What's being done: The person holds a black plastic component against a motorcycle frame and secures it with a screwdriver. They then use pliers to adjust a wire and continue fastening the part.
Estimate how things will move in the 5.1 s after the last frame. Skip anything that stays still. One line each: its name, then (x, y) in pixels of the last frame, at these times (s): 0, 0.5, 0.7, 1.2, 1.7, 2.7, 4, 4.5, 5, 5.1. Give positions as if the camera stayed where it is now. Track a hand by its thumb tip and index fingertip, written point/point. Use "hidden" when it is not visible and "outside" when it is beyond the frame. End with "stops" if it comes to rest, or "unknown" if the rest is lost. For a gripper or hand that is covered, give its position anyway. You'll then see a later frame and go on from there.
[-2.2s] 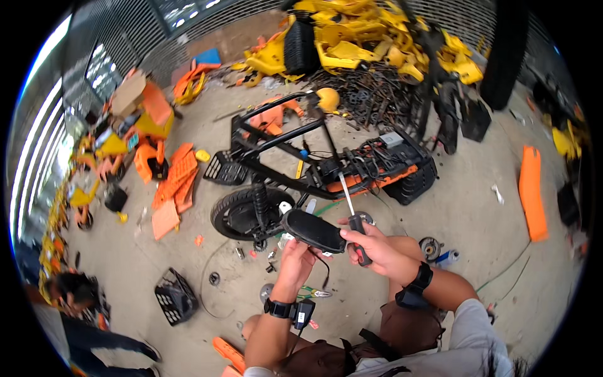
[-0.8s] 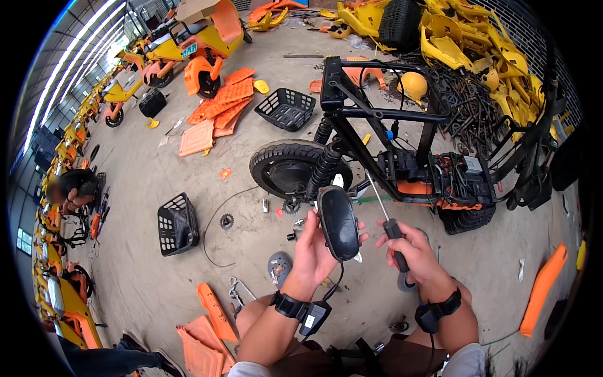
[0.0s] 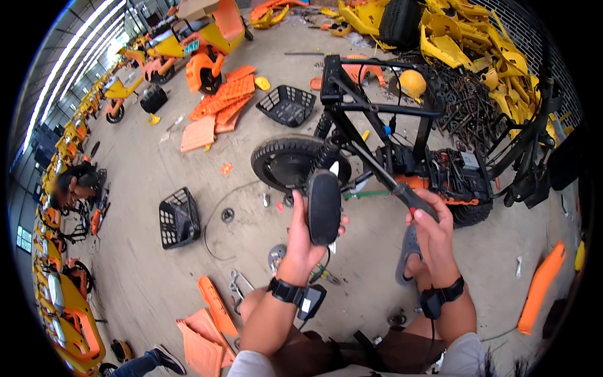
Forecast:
black oval plastic component with metal bracket and cable: (323, 207) (334, 205) (338, 211) (334, 210) (329, 211) (321, 209) (326, 212) (320, 210) stops
screwdriver with black and red handle: (400, 192) (406, 199) (406, 204) (397, 203) (391, 202) (381, 201) stops
left hand: (293, 193)/(331, 185) (309, 197)/(335, 185) (315, 196)/(339, 191) (319, 200)/(333, 198) (316, 200)/(328, 201) (310, 198)/(319, 199) (314, 197)/(327, 202) (308, 197)/(321, 200) stops
right hand: (419, 212)/(417, 192) (445, 195)/(444, 181) (444, 196)/(445, 183) (433, 193)/(432, 188) (427, 189)/(424, 192) (410, 201)/(412, 190) (416, 194)/(414, 184) (410, 204)/(410, 187) (408, 203)/(408, 188) (411, 199)/(412, 185)

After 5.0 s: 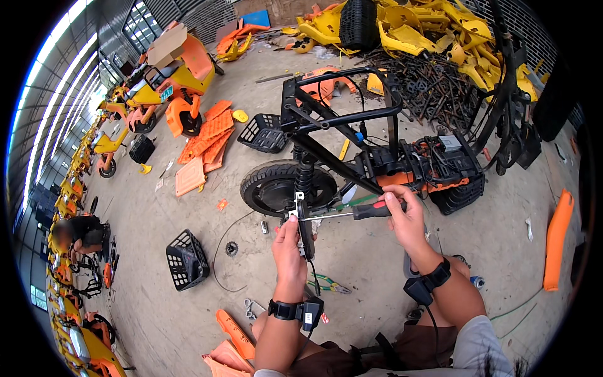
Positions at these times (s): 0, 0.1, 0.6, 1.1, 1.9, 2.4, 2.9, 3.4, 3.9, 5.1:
black oval plastic component with metal bracket and cable: (304, 227) (305, 228) (305, 228) (306, 228) (304, 228) (308, 228) (311, 227) (313, 227) (326, 229) (342, 233)
screwdriver with black and red handle: (358, 212) (359, 212) (359, 211) (359, 213) (355, 213) (360, 211) (363, 209) (364, 209) (385, 235) (364, 235)
left hand: (293, 219)/(303, 219) (293, 219)/(303, 219) (294, 219)/(304, 219) (294, 220)/(304, 220) (289, 216)/(301, 218) (294, 215)/(305, 215) (294, 214)/(308, 215) (297, 214)/(311, 214) (316, 217)/(324, 217) (340, 226)/(337, 222)
right hand: (387, 203)/(385, 189) (388, 198)/(387, 184) (392, 196)/(389, 185) (393, 200)/(388, 187) (387, 197)/(385, 189) (393, 202)/(392, 183) (393, 195)/(392, 185) (396, 197)/(398, 185) (376, 212)/(377, 208) (353, 234)/(355, 227)

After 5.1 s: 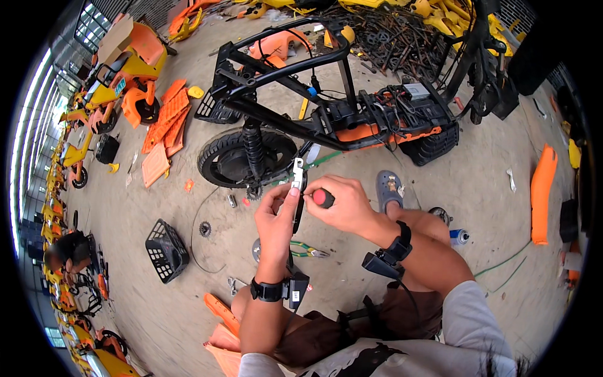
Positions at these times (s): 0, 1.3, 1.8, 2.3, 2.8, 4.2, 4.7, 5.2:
black oval plastic component with metal bracket and cable: (299, 198) (293, 200) (291, 201) (289, 200) (287, 199) (273, 209) (243, 223) (248, 219)
screwdriver with black and red handle: (322, 198) (318, 197) (314, 197) (314, 200) (312, 198) (333, 205) (339, 190) (344, 175)
left hand: (294, 191)/(293, 187) (288, 190)/(287, 189) (285, 192)/(285, 192) (282, 191)/(283, 190) (280, 192)/(281, 190) (256, 192)/(277, 187) (217, 209)/(238, 198) (227, 215)/(256, 201)
right hand: (310, 198)/(311, 190) (305, 199)/(310, 193) (302, 200)/(307, 192) (301, 201)/(305, 193) (297, 202)/(301, 192) (314, 197)/(314, 197) (354, 255)/(354, 260) (361, 247)/(360, 252)

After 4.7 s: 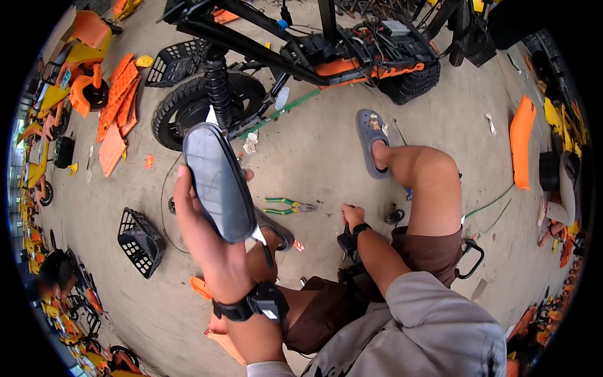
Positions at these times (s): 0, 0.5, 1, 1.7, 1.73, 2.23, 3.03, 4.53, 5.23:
black oval plastic component with metal bracket and cable: (219, 183) (224, 175) (267, 147) (267, 144) (268, 144) (262, 148) (251, 155) (248, 165) (248, 166)
screwdriver with black and red handle: (332, 125) (337, 107) (342, 89) (336, 116) (336, 117) (327, 121) (313, 124) (312, 128) (311, 131)
left hand: (179, 169)/(207, 148) (195, 175)/(232, 148) (255, 139)/(247, 129) (267, 132)/(246, 126) (267, 132)/(247, 126) (260, 135)/(243, 131) (245, 140)/(229, 138) (243, 144)/(229, 148) (247, 147)/(230, 149)
right hand: (342, 205)/(342, 210) (348, 195)/(347, 201) (378, 62)/(362, 80) (387, 94)/(368, 98) (386, 94)/(367, 98) (377, 94)/(357, 100) (360, 96)/(343, 105) (359, 103)/(345, 105) (350, 116)/(341, 114)

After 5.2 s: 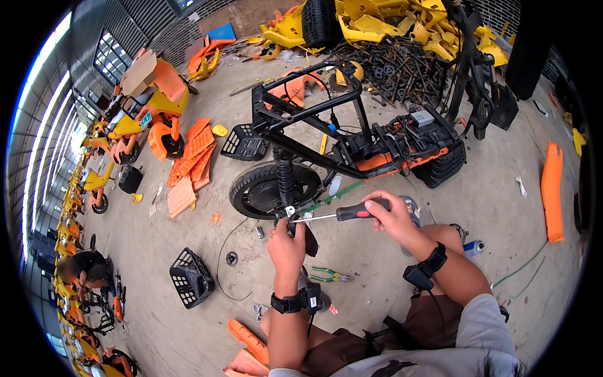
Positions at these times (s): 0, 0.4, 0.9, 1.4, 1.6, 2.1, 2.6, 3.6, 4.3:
black oval plastic component with metal bracket and cable: (301, 234) (308, 231) (315, 233) (317, 234) (315, 235) (315, 241) (313, 242) (303, 242) (317, 242)
screwdriver with black and red handle: (342, 214) (352, 214) (357, 213) (357, 214) (354, 215) (351, 215) (348, 217) (350, 211) (366, 201)
left hand: (301, 221)/(290, 221) (311, 220)/(299, 216) (318, 220)/(306, 219) (319, 222)/(306, 222) (317, 223)/(303, 222) (314, 226)/(303, 228) (313, 226)/(301, 229) (301, 224)/(290, 224) (320, 228)/(310, 221)
right hand: (367, 204)/(363, 203) (374, 207)/(372, 204) (379, 210)/(379, 206) (378, 207)/(378, 203) (376, 210)/(375, 204) (374, 207)/(372, 192) (373, 209)/(369, 188) (358, 203)/(358, 185) (372, 204)/(373, 182)

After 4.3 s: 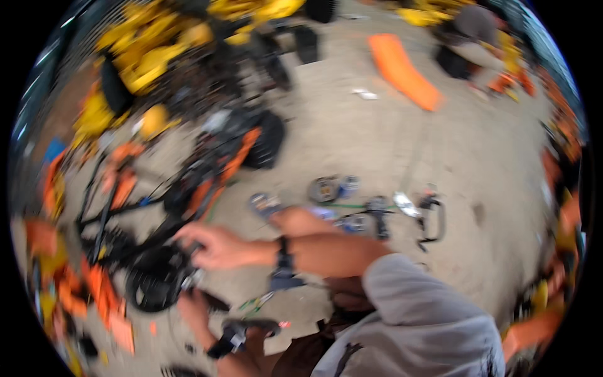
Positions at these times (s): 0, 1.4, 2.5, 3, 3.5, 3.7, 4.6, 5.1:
black oval plastic component with metal bracket and cable: (207, 300) (197, 301) (205, 282) (203, 289) (190, 299) (196, 302) (175, 315) (176, 311)
screwdriver with black and red handle: (187, 259) (227, 276) (234, 283) (244, 284) (240, 267) (218, 244) (187, 273) (188, 277)
left hand: (198, 289)/(189, 288) (190, 288)/(178, 291) (210, 281)/(202, 281) (187, 283)/(182, 277) (180, 289)/(186, 281) (187, 289)/(197, 287) (171, 304)/(173, 305) (178, 302)/(175, 306)
right hand: (194, 256)/(181, 240) (196, 246)/(197, 243) (205, 282)/(204, 276) (207, 285)/(207, 279) (194, 237)/(200, 246) (198, 209)/(203, 220) (191, 252)/(192, 249) (191, 257)/(191, 253)

